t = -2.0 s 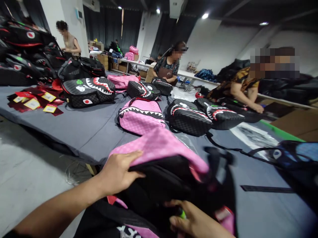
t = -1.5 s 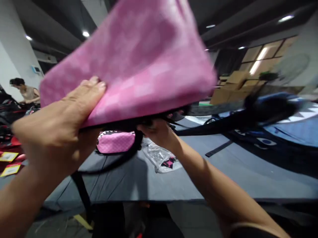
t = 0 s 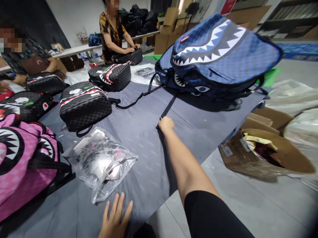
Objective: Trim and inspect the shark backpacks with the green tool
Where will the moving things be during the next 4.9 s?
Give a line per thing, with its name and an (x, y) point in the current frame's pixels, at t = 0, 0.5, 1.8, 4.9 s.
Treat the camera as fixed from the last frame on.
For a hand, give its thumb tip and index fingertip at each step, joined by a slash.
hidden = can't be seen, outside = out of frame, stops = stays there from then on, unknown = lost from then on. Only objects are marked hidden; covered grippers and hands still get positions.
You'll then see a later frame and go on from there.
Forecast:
blue checkered shark backpack: (224, 50) (234, 56) (180, 114) hidden
blue checkered shark backpack: (199, 83) (196, 103) hidden hidden
clear plastic bag of tags: (101, 163) (101, 163) (79, 208) (110, 141)
left hand: (123, 220)/(131, 203) (125, 229)/(131, 205) outside/(65, 235) unknown
right hand: (158, 122)/(163, 121) (145, 150)/(149, 147) (144, 205)/(146, 192) unknown

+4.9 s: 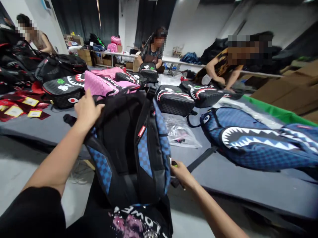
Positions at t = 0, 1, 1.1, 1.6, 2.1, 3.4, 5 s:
green trimming tool: hidden (141, 144) (139, 140) (174, 147) (173, 145) (169, 141) (172, 163)
blue checkered shark backpack: (130, 149) (134, 150) (138, 148) (137, 151) (139, 147) (136, 140) (141, 166)
left hand: (107, 110)/(95, 99) (159, 205)/(166, 190) (158, 207)/(164, 195) (161, 144)/(155, 139) (159, 134)/(152, 133) (157, 135)/(151, 136) (152, 152)/(143, 145)

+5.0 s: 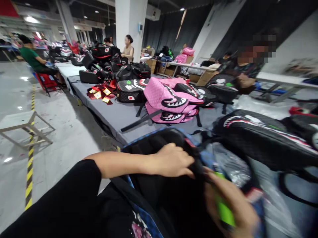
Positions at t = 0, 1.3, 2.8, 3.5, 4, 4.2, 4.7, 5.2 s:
green trimming tool: (224, 208) (208, 173) (202, 167) (199, 166) (201, 166) (200, 166) (200, 166) (203, 168)
blue checkered shark backpack: (174, 182) (184, 186) (177, 178) stops
left hand: (197, 176)/(187, 162) (188, 153)/(203, 143) (191, 148)/(201, 143) stops
right hand: (207, 183)/(204, 172) (200, 166)/(197, 160) (194, 164)/(188, 159) (196, 165)/(187, 158) (193, 163)/(189, 159) (192, 162)/(191, 160) (193, 160)/(191, 159) (193, 164)/(190, 159)

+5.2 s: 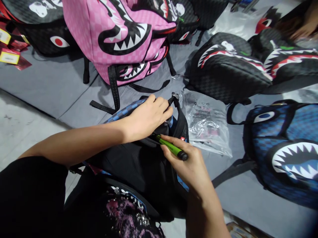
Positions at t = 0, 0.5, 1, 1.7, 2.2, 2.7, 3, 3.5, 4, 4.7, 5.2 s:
green trimming tool: (172, 147) (169, 146) (169, 147) (166, 154) (152, 144) (148, 141) (151, 142) (151, 138) (152, 138) stops
blue checkered shark backpack: (144, 169) (142, 168) (143, 167) (149, 174) (152, 174) (153, 173) (154, 173) (153, 169) (149, 166) stops
left hand: (159, 119)/(170, 108) (158, 120)/(171, 109) (158, 120)/(171, 108) (136, 132)/(168, 99) (131, 117)/(161, 99) (134, 117)/(162, 97) (129, 118)/(162, 99) (130, 117)/(161, 97) (133, 115)/(161, 97) stops
right hand: (161, 145)/(157, 137) (161, 144)/(157, 137) (161, 143)/(157, 137) (156, 148)/(153, 140) (145, 144)/(142, 134) (141, 139)/(138, 129) (143, 141)/(141, 131) (144, 137)/(141, 128) stops

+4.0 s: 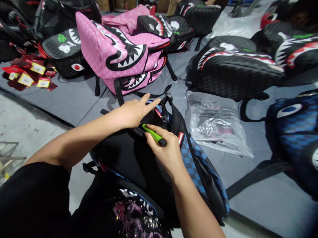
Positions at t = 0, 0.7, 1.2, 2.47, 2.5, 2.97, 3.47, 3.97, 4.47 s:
green trimming tool: (154, 135) (153, 134) (155, 134) (154, 133) (155, 133) (155, 134) (231, 147) (214, 140) (218, 146)
blue checkered shark backpack: (154, 162) (153, 162) (154, 162) (153, 160) (153, 160) (151, 160) (146, 157) (149, 158) (146, 157)
right hand: (146, 133)/(142, 126) (146, 133)/(143, 126) (147, 134)/(142, 127) (147, 131)/(143, 125) (147, 131)/(143, 125) (146, 131)/(142, 124) (228, 148)/(223, 141) (214, 140)/(213, 140) (222, 147)/(215, 143)

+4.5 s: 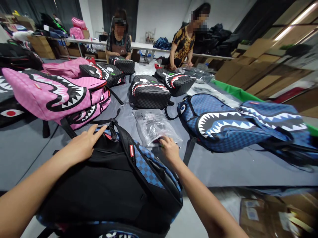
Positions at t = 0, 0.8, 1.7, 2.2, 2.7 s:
green trimming tool: (161, 145) (146, 172) (108, 159) (83, 155) (144, 164)
blue checkered shark backpack: (109, 182) (105, 198) (107, 189) (108, 188) (116, 187)
left hand: (91, 145)/(106, 126) (115, 160)/(112, 153) (83, 163)/(78, 148) (81, 165)/(75, 149) (86, 161)/(84, 147)
right hand: (163, 144)/(159, 143) (135, 168)/(128, 161) (110, 153)/(107, 157) (87, 154)/(84, 155) (140, 171)/(137, 168)

